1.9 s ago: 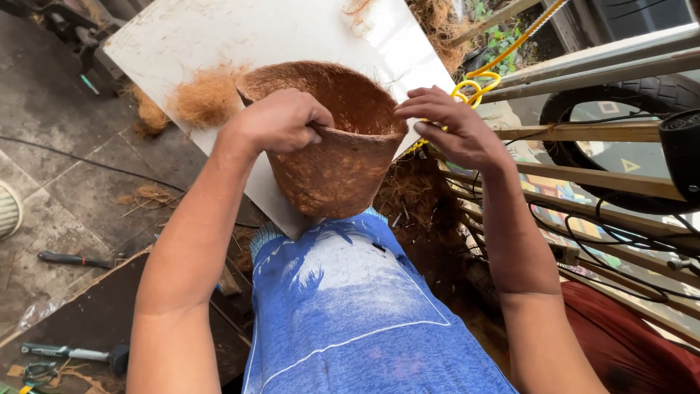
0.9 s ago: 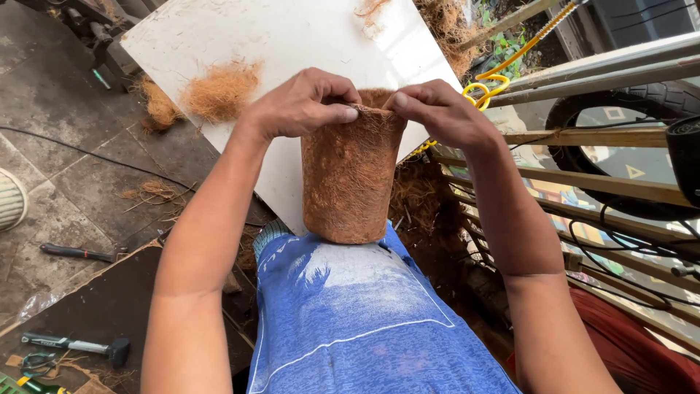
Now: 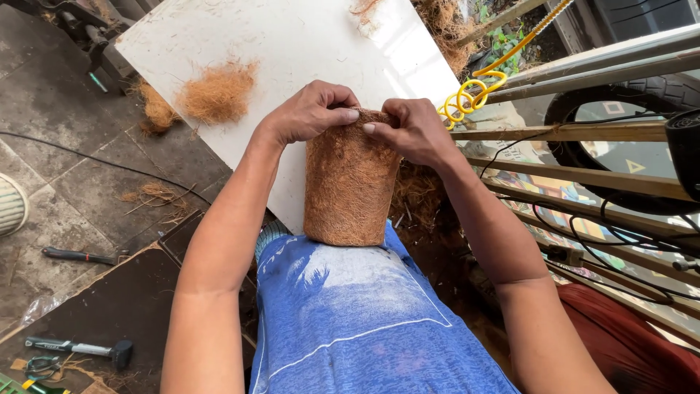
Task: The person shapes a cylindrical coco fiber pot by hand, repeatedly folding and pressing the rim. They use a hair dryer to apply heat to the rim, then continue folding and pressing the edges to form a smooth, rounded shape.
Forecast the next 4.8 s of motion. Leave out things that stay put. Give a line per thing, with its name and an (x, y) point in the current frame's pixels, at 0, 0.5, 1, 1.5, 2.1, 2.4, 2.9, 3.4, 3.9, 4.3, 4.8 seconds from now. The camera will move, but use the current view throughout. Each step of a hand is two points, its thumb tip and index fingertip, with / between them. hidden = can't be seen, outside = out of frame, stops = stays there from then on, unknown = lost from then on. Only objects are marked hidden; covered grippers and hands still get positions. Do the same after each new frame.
brown coco fiber pot: (350, 177) (351, 178) (350, 181) (347, 181) (349, 180) (340, 183) (345, 177) (337, 167) (324, 177) (315, 181) (259, 184)
left hand: (361, 116)/(360, 121) (362, 114)/(362, 124) (363, 126)/(370, 103) (357, 132)/(367, 95) (336, 137)/(340, 118) (336, 140)/(338, 124) (307, 134)/(314, 121) (370, 203)/(301, 149) (347, 200)/(301, 151) (340, 191)/(298, 156) (241, 210)/(209, 148)
right hand: (371, 126)/(388, 132) (374, 114)/(378, 133) (368, 120)/(366, 131) (362, 120)/(371, 136) (363, 135)/(372, 139) (351, 121)/(359, 136) (388, 123)/(380, 130) (355, 152)/(355, 159) (330, 145)/(332, 159) (316, 165)/(331, 162) (289, 76)/(285, 83)

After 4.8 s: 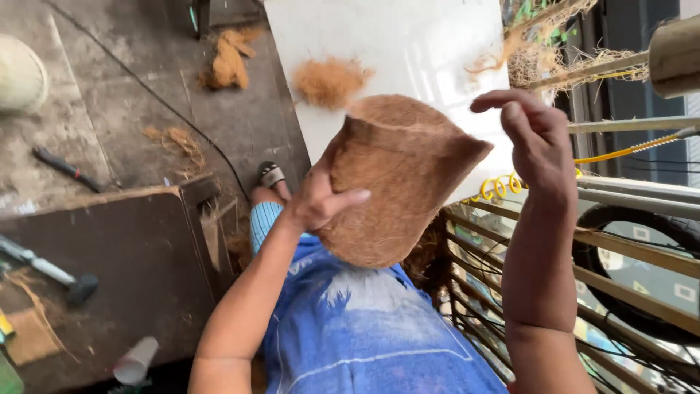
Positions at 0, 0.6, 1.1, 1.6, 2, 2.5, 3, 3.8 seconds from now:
brown coco fiber pot: (392, 177) (279, 96) (313, 106) (355, 75) (361, 69) (361, 79) (365, 70) (363, 77)
left hand: (369, 193)/(358, 129) (263, 115)/(276, 56) (294, 97)/(309, 55) (359, 40)/(373, 18) (384, 30)/(394, 37) (388, 39)/(394, 48) (397, 39)/(393, 48) (376, 40)/(404, 34)
right hand: (502, 104)/(476, 106) (288, 34)/(300, 50) (343, 62)/(343, 69) (379, 47)/(378, 63) (391, 48)/(391, 38) (397, 68)/(388, 86) (396, 57)/(388, 59) (386, 61)/(384, 65)

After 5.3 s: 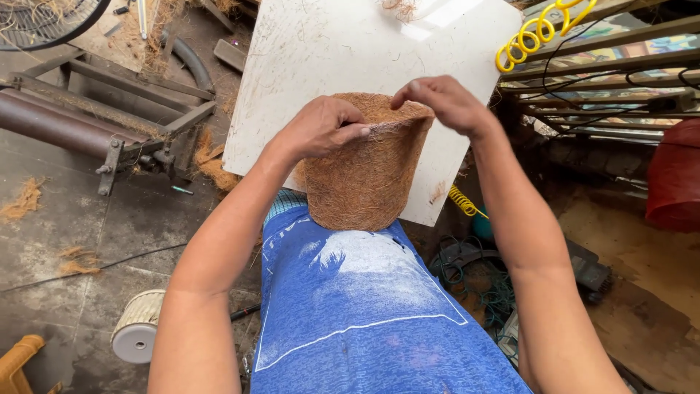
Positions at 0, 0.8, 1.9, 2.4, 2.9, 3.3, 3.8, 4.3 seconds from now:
brown coco fiber pot: (363, 164) (361, 166) (430, 66) (413, 96) (433, 97) (424, 89) (392, 83) (423, 70)
black hair dryer: hidden hidden hidden hidden hidden (448, 144) (462, 128) (525, 116)
left hand: (361, 124)/(362, 138) (364, 135)/(363, 139) (407, 122)/(395, 87) (396, 132)/(358, 104) (373, 100)/(379, 82) (349, 101)/(361, 80) (391, 153)/(367, 85) (413, 102)/(418, 83)
right hand: (400, 94)/(390, 104) (389, 137)/(383, 124) unknown

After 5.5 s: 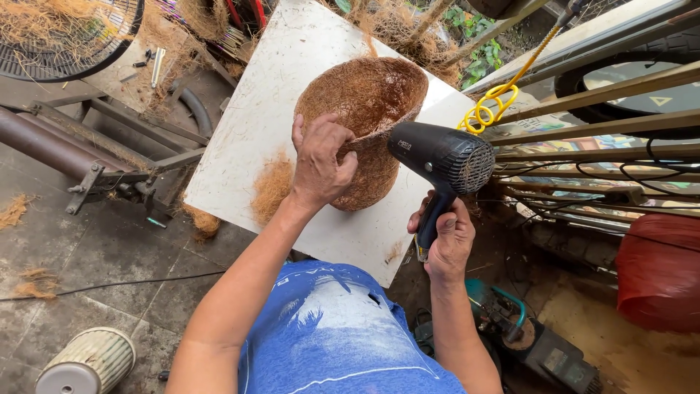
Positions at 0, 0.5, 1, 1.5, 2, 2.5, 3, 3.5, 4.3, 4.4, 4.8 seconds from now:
black hair dryer: (444, 161) (439, 162) (434, 166) (453, 159) (447, 157) (440, 160) (447, 159) (453, 156) (468, 151) (470, 151) (474, 147)
right hand: (453, 213)/(430, 194) (449, 215)/(426, 196) (448, 216)/(428, 196) (459, 212)/(438, 193) (454, 209)/(433, 191) (449, 211)/(428, 193) (456, 209)/(435, 190) (459, 208)/(439, 188) (471, 204)/(451, 187) (474, 204)/(453, 186) (479, 199)/(459, 181)

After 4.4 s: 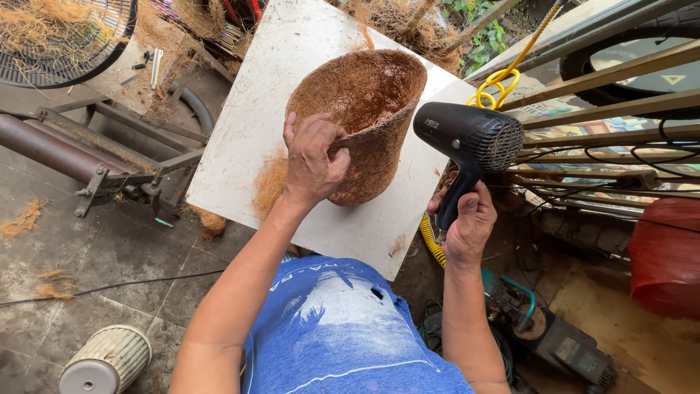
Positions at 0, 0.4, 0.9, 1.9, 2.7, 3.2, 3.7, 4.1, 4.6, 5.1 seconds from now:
black hair dryer: (470, 140) (475, 136) (474, 134) (427, 152) (475, 131) (456, 140) (424, 151) (465, 135) (476, 129) (429, 150)
right hand: (475, 194)/(454, 177) (480, 189)/(460, 172) (480, 186)/(460, 170) (443, 200)/(421, 183) (483, 183)/(459, 168) (466, 189)/(443, 175) (442, 200)/(420, 185) (474, 187)/(450, 174) (484, 180)/(459, 165) (446, 197)/(424, 183)

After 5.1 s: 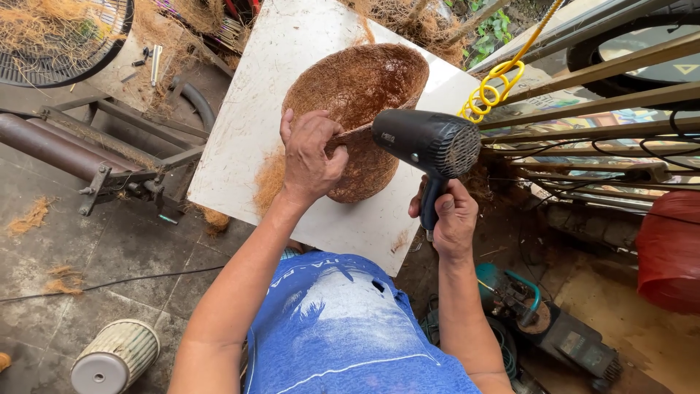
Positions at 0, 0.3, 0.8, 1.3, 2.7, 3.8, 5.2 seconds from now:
brown coco fiber pot: (358, 121) (357, 121) (358, 121) (356, 120) (355, 122) (356, 122) (362, 163)
black hair dryer: (430, 146) (447, 135) (471, 129) (434, 143) (446, 137) (485, 124) (445, 140)
right hand: (447, 194)/(425, 179) (461, 188)/(437, 171) (480, 182)/(455, 168) (453, 192)/(431, 176) (462, 190)/(438, 174) (494, 176)/(467, 160) (462, 194)/(433, 179)

